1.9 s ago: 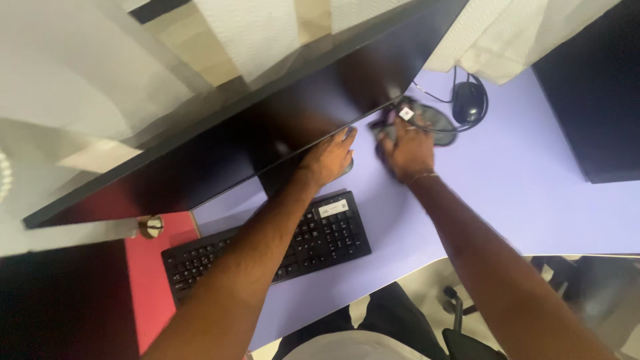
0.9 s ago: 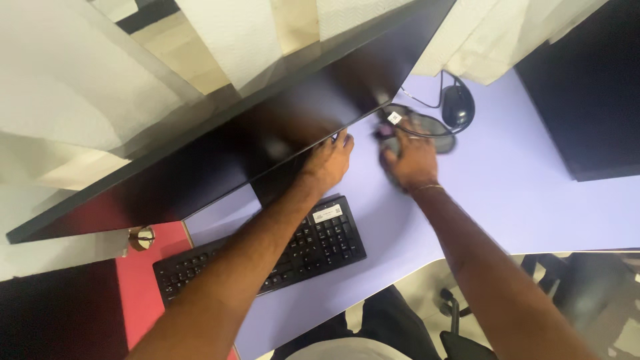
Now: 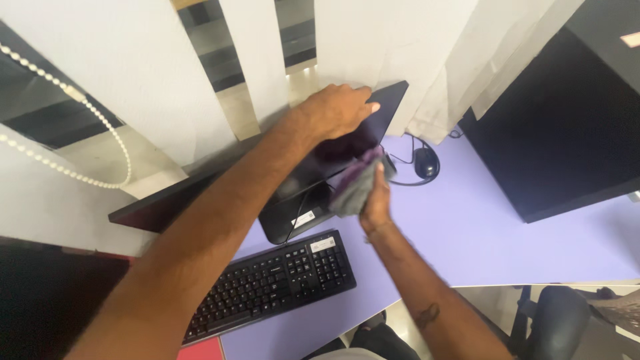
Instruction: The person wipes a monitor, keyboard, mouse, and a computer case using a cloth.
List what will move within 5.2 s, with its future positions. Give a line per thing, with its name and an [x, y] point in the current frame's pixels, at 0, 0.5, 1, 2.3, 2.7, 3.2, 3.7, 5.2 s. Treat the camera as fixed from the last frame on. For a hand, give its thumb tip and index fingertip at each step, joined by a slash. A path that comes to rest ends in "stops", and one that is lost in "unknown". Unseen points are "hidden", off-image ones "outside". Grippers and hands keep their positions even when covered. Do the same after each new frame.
grey and purple cloth: [358, 184] [329, 184] [362, 144] [290, 194] [368, 121] [376, 135] [393, 89] [379, 218]
black flat-screen monitor: [272, 172] [279, 162] [271, 166] [267, 169] [262, 173] [258, 185] [259, 182] [257, 190]
left hand: [376, 105]/[362, 101] [377, 109]/[372, 107] [374, 114]/[384, 95] [367, 100]/[338, 121] [371, 92]/[348, 118] [377, 112]/[345, 125] [313, 141]/[303, 129] [251, 187]/[248, 151]
right hand: [383, 168]/[367, 163] [357, 167]/[353, 166] [374, 136]/[365, 126] [258, 226]/[252, 215] [331, 142]/[357, 109] [395, 116]/[379, 106] [382, 89]/[394, 77] [387, 237]/[394, 198]

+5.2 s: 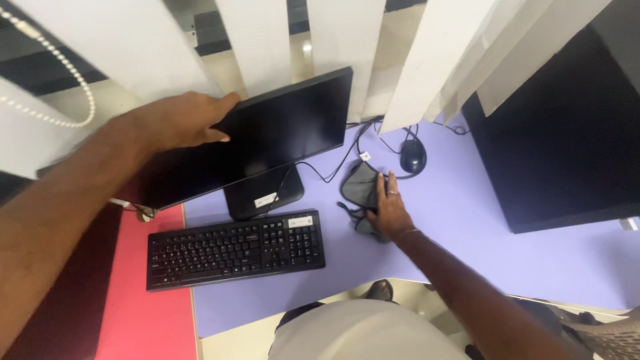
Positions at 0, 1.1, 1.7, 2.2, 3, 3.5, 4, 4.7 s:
grey and purple cloth: [363, 195] [408, 186] [400, 191] [441, 150] [393, 186] [376, 124] [374, 135] [427, 73]
black wired mouse: [412, 155] [412, 155] [412, 155] [412, 155] [448, 108] [458, 38] [458, 38] [425, 55]
left hand: [228, 142]/[230, 107] [387, 171]/[396, 164] [401, 145]/[402, 135] [419, 151]/[416, 135] [431, 125]/[440, 103] [407, 88]/[404, 71] [415, 105]/[420, 85] [379, 120]/[369, 97]
right hand: [368, 214]/[381, 178] [389, 207]/[394, 180] [391, 226]/[392, 199] [420, 174]/[431, 153] [383, 210]/[374, 187] [385, 158]/[376, 136] [383, 161]/[378, 142] [409, 94]/[417, 79]

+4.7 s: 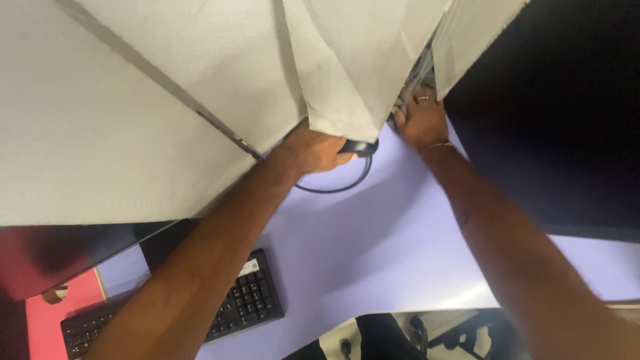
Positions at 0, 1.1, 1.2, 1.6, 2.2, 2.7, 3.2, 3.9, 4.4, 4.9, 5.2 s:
grey and purple cloth: [417, 85] [460, 181] [462, 193] [301, 256] [441, 232] [311, 182] [342, 182] [385, 182] [358, 209] [352, 204] [360, 199]
black wired mouse: [358, 145] [374, 232] [365, 234] [375, 243] [319, 228] [263, 218] [290, 174] [304, 181] [279, 256] [247, 270] hidden
left hand: [349, 158]/[336, 128] [364, 186]/[361, 158] [362, 187]/[360, 154] [377, 195]/[371, 157] [351, 167]/[338, 135] [352, 135]/[343, 96] [356, 142]/[352, 108] [349, 103]/[351, 112] [353, 152]/[359, 145] [348, 159]/[362, 157] [365, 138]/[387, 135]
right hand: [395, 111]/[405, 91] [445, 205]/[463, 182] [444, 221]/[462, 200] [286, 266]/[284, 239] [413, 258]/[428, 239] [302, 212]/[301, 188] [242, 231]/[236, 206] [384, 189]/[395, 181] [365, 209]/[363, 184] [352, 196]/[364, 175] [365, 199]/[382, 169]

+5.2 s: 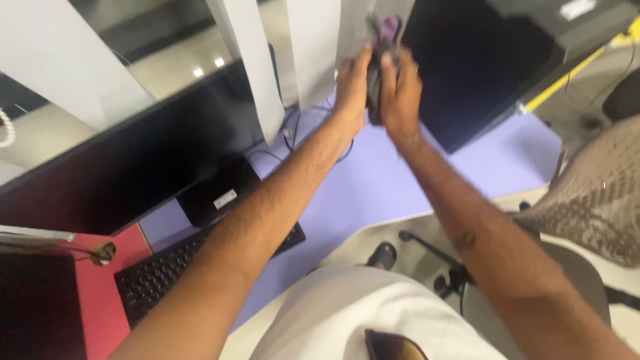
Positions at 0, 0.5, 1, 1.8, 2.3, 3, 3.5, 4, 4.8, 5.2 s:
grey and purple cloth: [380, 68] [386, 76] [371, 74] [388, 111] [407, 75] [395, 65] [384, 78] [404, 79] [372, 103] [354, 119]
black wired mouse: hidden hidden hidden [372, 83] [382, 85] hidden hidden [386, 71] [364, 34] [366, 16]
left hand: [364, 52]/[371, 57] [368, 71]/[377, 77] [352, 61]/[369, 78] [381, 74]/[384, 85] [386, 78]/[391, 75] [375, 58]/[397, 60] [377, 76]/[399, 76] [398, 65]/[398, 66] [375, 20]/[370, 16] outside
right hand: [386, 58]/[388, 47] [395, 61]/[390, 55] [376, 89]/[374, 80] [398, 96]/[390, 91] [413, 68]/[418, 57] [390, 63]/[406, 38] [391, 73]/[393, 64] [429, 70]/[413, 65] [371, 88]/[374, 69] [354, 102]/[349, 95]

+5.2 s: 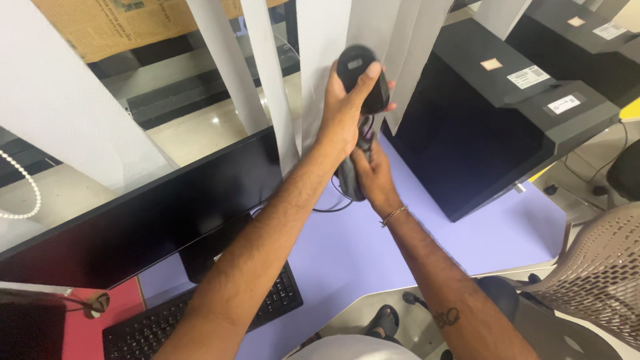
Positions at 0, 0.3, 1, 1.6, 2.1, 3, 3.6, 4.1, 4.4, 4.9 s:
grey and purple cloth: [355, 165] [350, 194] [358, 186] [350, 195] [372, 195] [381, 191] [350, 177] [348, 172] [375, 170] [340, 206]
black wired mouse: [363, 79] [379, 67] [361, 145] [324, 94] [319, 114] [338, 153] [330, 160] [333, 150] [339, 162] [321, 201]
left hand: [376, 66]/[366, 57] [405, 69]/[386, 36] [380, 151]/[369, 136] [348, 93]/[335, 77] [343, 110]/[322, 95] [353, 142]/[350, 144] [317, 149]/[338, 154] [319, 140]/[342, 147] [344, 152]/[340, 147] [328, 236]/[329, 224]
right hand: [354, 149]/[350, 142] [349, 178]/[354, 172] [364, 165]/[366, 156] [349, 194]/[348, 186] [368, 186]/[369, 177] [381, 190]/[384, 185] [342, 189]/[349, 193] [347, 185]/[345, 181] [407, 156]/[388, 152] [334, 207]/[333, 205]

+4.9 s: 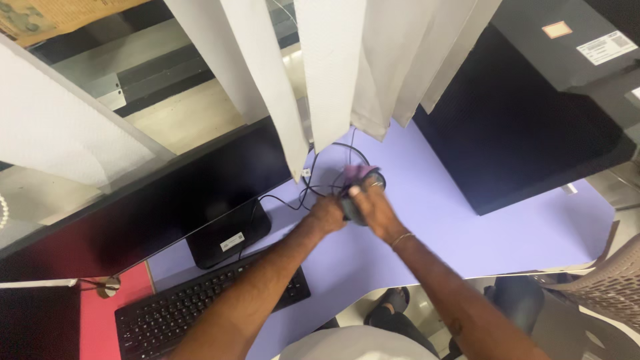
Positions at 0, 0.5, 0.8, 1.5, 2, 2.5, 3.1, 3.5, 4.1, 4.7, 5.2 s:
grey and purple cloth: [360, 188] [384, 194] [397, 180] [408, 190] [313, 213] [389, 160] [407, 175] [393, 189] [416, 171] [381, 149] [390, 185]
black wired mouse: [341, 181] [327, 208] [332, 202] [329, 202] [322, 176] [324, 176] [325, 177] [326, 177] [316, 172] [306, 168] [306, 168]
left hand: [346, 216]/[348, 203] [330, 217]/[333, 199] [334, 210]/[337, 194] [335, 213]/[336, 193] [330, 179]/[330, 160] [326, 152]/[324, 134] [343, 174]/[340, 151] [354, 202]/[349, 175] [322, 191]/[326, 177] [344, 212]/[347, 200] [327, 194]/[327, 188]
right hand: [353, 190]/[353, 186] [387, 199]/[394, 192] [397, 168]/[399, 171] [380, 221]/[403, 193] [298, 218]/[308, 186] [372, 165]/[395, 146] [395, 192]/[414, 170] [378, 214]/[395, 181] [409, 188]/[419, 168] [376, 175]/[375, 156] [386, 213]/[390, 191]

